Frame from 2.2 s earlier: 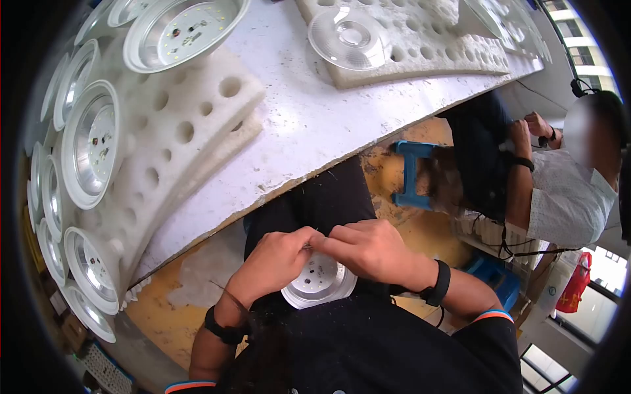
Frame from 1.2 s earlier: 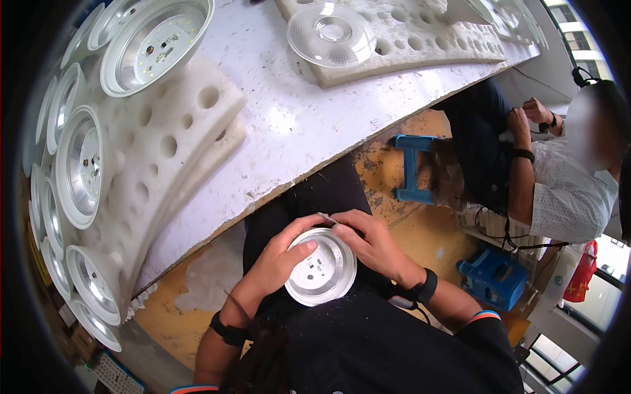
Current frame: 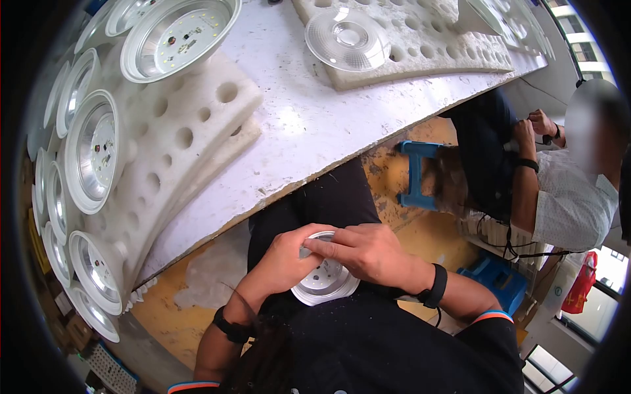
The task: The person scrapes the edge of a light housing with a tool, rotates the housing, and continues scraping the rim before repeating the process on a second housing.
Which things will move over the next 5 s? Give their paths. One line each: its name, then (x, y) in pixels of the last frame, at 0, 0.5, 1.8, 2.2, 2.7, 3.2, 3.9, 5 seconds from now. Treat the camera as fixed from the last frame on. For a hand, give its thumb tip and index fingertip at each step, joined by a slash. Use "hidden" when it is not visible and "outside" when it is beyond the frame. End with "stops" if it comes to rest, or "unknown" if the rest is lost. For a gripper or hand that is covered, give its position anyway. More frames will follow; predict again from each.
white round light housing: (324, 272) (331, 270) (333, 272) (332, 273) (324, 266) (313, 269) (303, 296) (306, 305)
thin metal scraping tool: (305, 245) (354, 236) (356, 238) (327, 242) (337, 225) (327, 213) (319, 259) (320, 274)
left hand: (323, 251)/(333, 230) (324, 244)/(336, 232) (329, 250)/(338, 221) (332, 254)/(335, 206) (331, 244)/(323, 232) (306, 222)/(318, 216) (296, 308)/(298, 252) (295, 313)/(312, 264)
right hand: (336, 253)/(308, 241) (373, 246)/(359, 233) (378, 247)/(361, 232) (345, 250)/(333, 238) (336, 236)/(332, 229) (329, 233)/(321, 229) (344, 276)/(322, 253) (348, 287)/(322, 271)

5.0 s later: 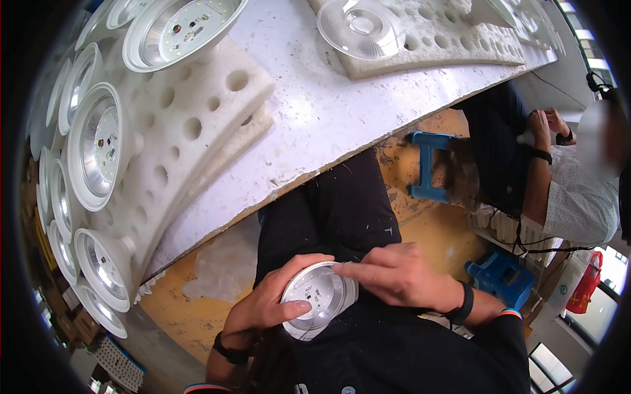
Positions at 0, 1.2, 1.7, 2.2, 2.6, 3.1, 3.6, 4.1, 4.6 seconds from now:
white round light housing: (318, 299) (326, 300) (329, 298) (328, 297) (327, 294) (317, 285) (317, 276) (320, 273) (327, 275)
thin metal scraping tool: (334, 268) (347, 262) (351, 259) (351, 262) (345, 260) (338, 252) (339, 242) (334, 236) (346, 240)
left hand: (308, 308)/(325, 258) (319, 308)/(339, 260) (326, 307)/(347, 262) (322, 306)/(345, 260) (320, 302)/(344, 263) (312, 267)/(312, 246) (310, 233)/(310, 237) (304, 246)/(311, 228) (314, 246)/(322, 235)
right hand: (362, 282)/(337, 266) (376, 274)/(358, 262) (371, 267)/(360, 258) (373, 265)/(354, 256) (343, 277)/(343, 261) (334, 265)/(335, 247) (335, 256)/(336, 240) (336, 248)/(333, 234) (368, 257)/(352, 238)

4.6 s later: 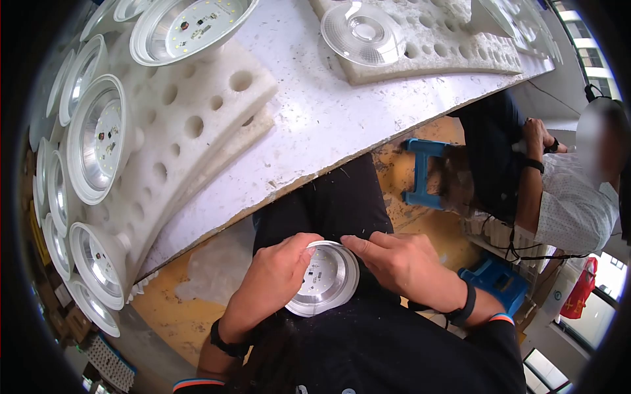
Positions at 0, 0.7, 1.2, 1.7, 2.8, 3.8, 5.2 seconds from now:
white round light housing: (322, 278) (327, 278) (325, 279) (326, 278) (323, 278) (325, 265) (343, 247)
thin metal scraping tool: (342, 243) (327, 240) (323, 241) (336, 241) (317, 245) (335, 222) (341, 213)
left hand: (310, 248)/(318, 238) (320, 249)/(324, 240) (317, 249)/(320, 242) (321, 248)/(325, 241) (323, 249)/(324, 203) (316, 233)/(327, 219) (341, 213)/(349, 210)
right hand: (364, 260)/(348, 241) (359, 251)/(346, 240) (354, 252)/(337, 239) (367, 250)/(342, 233) (335, 252)/(326, 238) (340, 230)/(332, 221) (365, 230)/(348, 209)

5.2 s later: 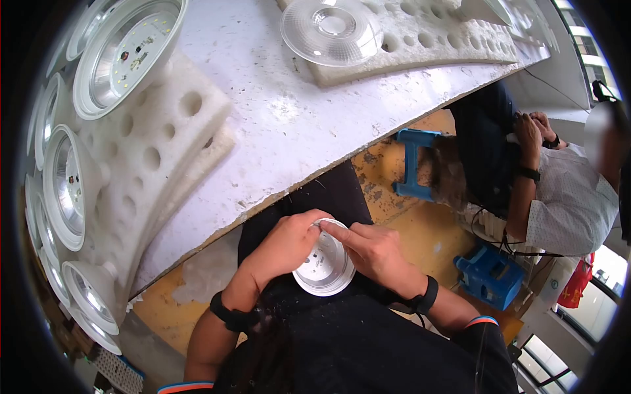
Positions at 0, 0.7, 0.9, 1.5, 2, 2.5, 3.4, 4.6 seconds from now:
thin metal scraping tool: (319, 226) (344, 225) (318, 225) (348, 223) (349, 227) (321, 221) (320, 223) (338, 222)
right hand: (346, 241)/(325, 222) (363, 237)/(347, 221) (348, 234)/(328, 219) (371, 235)/(353, 219) (369, 238)/(351, 221) (348, 232)/(329, 219) (343, 230)/(331, 219) (333, 238)/(336, 225)

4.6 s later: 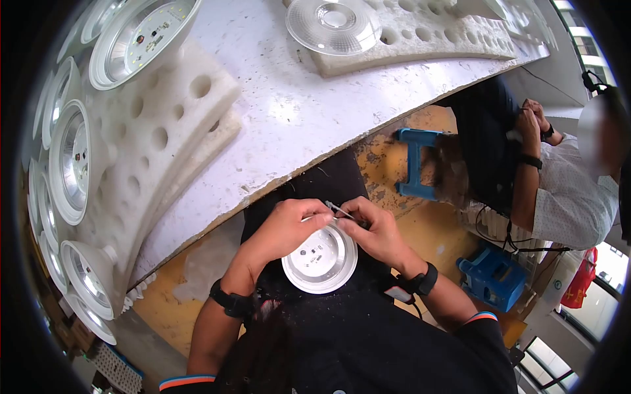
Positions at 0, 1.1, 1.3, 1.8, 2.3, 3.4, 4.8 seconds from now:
white round light housing: (319, 256) (307, 292) (309, 292) (308, 297) (312, 294) (316, 295) (313, 282)
thin metal scraping tool: (340, 211) (321, 259) (317, 259) (299, 267) (332, 263) (313, 264) (331, 233)
left hand: (327, 218)/(327, 217) (288, 270)/(302, 251) (290, 268)/(304, 251) (297, 272)/(310, 252) (297, 269)/(309, 254) (310, 270)/(321, 254) (322, 255)/(319, 220)
right hand: (335, 226)/(338, 214) (348, 276)/(324, 256) (345, 275)/(321, 257) (338, 285)/(303, 268) (367, 273)/(336, 261) (355, 277)/(329, 259) (325, 254)/(324, 240)

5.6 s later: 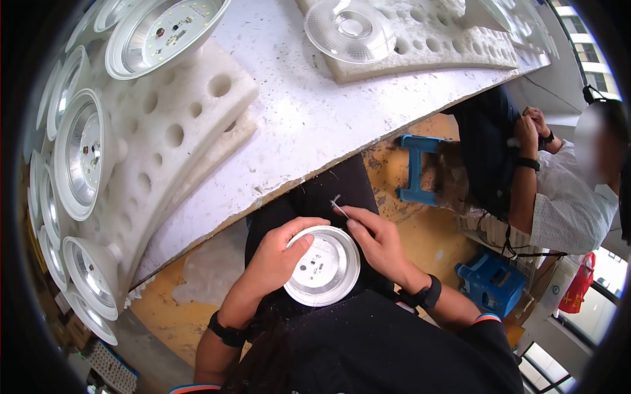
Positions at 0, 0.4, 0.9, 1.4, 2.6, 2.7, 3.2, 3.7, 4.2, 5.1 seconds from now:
white round light housing: (321, 266) (324, 263) (324, 268) (326, 271) (334, 273) (331, 273) (329, 271) (332, 272) (330, 270) (324, 266)
thin metal scraping tool: (341, 210) (335, 227) (312, 234) (343, 239) (337, 236) (327, 235) (347, 234) (322, 238) (322, 235) (337, 214)
left hand: (312, 232)/(324, 223) (314, 230)/(325, 220) (314, 237)/(328, 224) (317, 241)/(329, 230) (331, 240)/(340, 233) (326, 241)/(333, 232) (329, 240)/(337, 229) (331, 242)/(334, 210) (327, 238)/(329, 199) (332, 243)/(333, 203)
right hand: (347, 221)/(339, 203) (358, 244)/(339, 224) (347, 250)/(321, 232) (369, 250)/(346, 235) (372, 248)/(348, 232) (361, 245)/(341, 232) (369, 237)/(360, 231) (349, 241)/(340, 233) (348, 241)/(341, 232) (342, 236)/(348, 221)

